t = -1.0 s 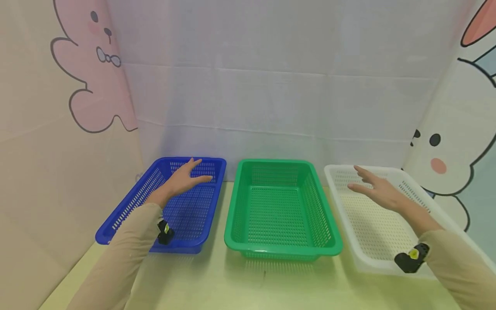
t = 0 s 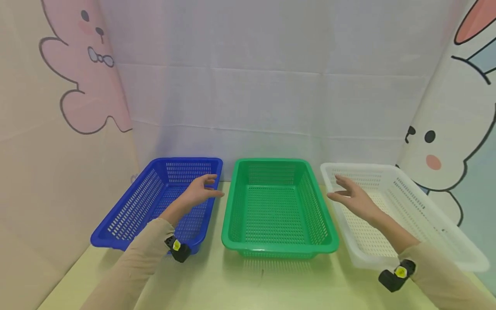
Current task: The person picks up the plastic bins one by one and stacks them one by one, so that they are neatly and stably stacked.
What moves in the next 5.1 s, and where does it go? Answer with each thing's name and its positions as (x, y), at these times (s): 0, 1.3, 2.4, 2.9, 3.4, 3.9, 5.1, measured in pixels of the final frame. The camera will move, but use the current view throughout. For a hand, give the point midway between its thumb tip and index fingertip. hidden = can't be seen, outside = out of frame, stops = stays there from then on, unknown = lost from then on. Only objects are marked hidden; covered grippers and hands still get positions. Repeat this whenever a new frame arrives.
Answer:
green plastic basket: (274, 208) (275, 208) (273, 206) (267, 203) (259, 193) (250, 185) (212, 185)
left hand: (218, 184) (231, 210) (227, 205) (217, 200) (208, 194) (195, 185) (155, 185)
right hand: (332, 184) (318, 200) (321, 205) (315, 199) (311, 189) (302, 182) (267, 177)

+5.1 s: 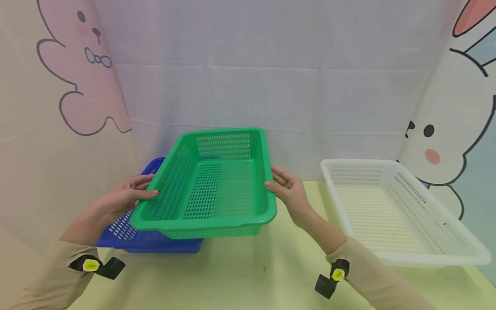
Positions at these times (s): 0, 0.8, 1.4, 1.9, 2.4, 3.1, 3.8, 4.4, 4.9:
green plastic basket: (212, 183) (185, 184) (174, 182) (163, 177) (160, 183) (173, 196) (173, 204) stops
left hand: (155, 184) (125, 187) unknown
right hand: (267, 175) (236, 177) (223, 178) (212, 180) (208, 187) (218, 192) (218, 197) stops

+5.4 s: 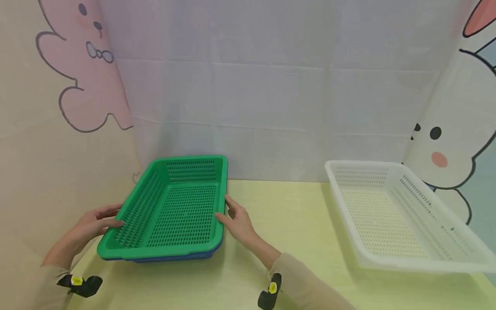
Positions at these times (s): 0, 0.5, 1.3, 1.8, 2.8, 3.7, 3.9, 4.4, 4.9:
green plastic basket: (175, 209) (174, 209) (184, 209) (188, 209) (202, 208) (213, 207) (215, 207) (220, 206) (222, 206)
blue plastic basket: (175, 212) (175, 213) (184, 213) (188, 213) (202, 212) (213, 211) (215, 211) (220, 210) (222, 210)
left hand: (121, 213) (122, 213) (131, 213) (137, 211) (153, 209) (165, 207) (167, 206) (172, 205) (174, 205)
right hand: (220, 202) (220, 205) (228, 206) (232, 206) (247, 207) (259, 208) (260, 208) (264, 208) (267, 208)

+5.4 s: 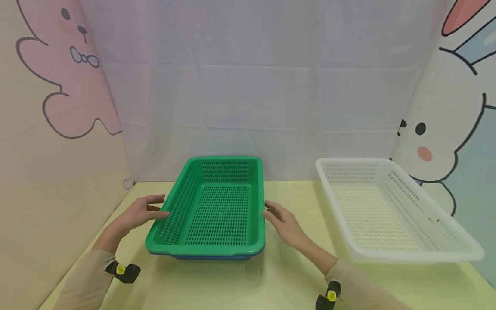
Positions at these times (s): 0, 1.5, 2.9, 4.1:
left hand: (166, 204) (303, 174) (341, 216) (342, 217)
right hand: (262, 207) (360, 178) (440, 202) (444, 211)

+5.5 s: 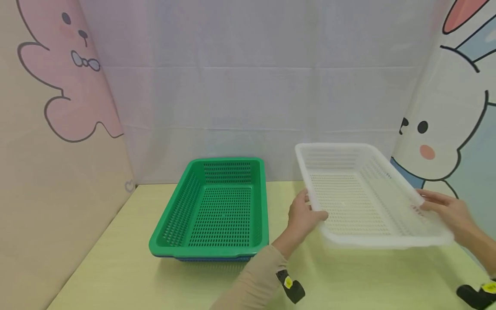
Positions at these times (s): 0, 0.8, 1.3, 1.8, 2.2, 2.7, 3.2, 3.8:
white plastic basket: (360, 195) (336, 189) (324, 187) (310, 180) (302, 176) (286, 170) (265, 173) (250, 173)
left hand: (316, 202) (288, 191) (270, 186) (254, 179) (245, 175) (228, 171) (209, 175) (193, 175)

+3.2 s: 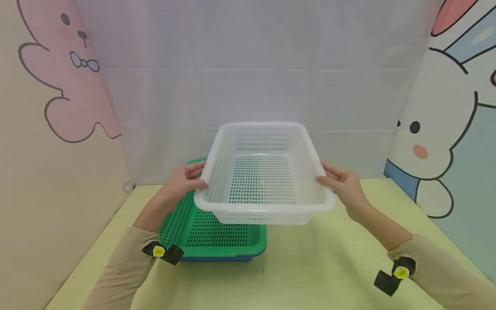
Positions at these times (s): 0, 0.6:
white plastic basket: (263, 171) (248, 172)
left hand: (207, 174) (192, 174)
right hand: (317, 169) (301, 170)

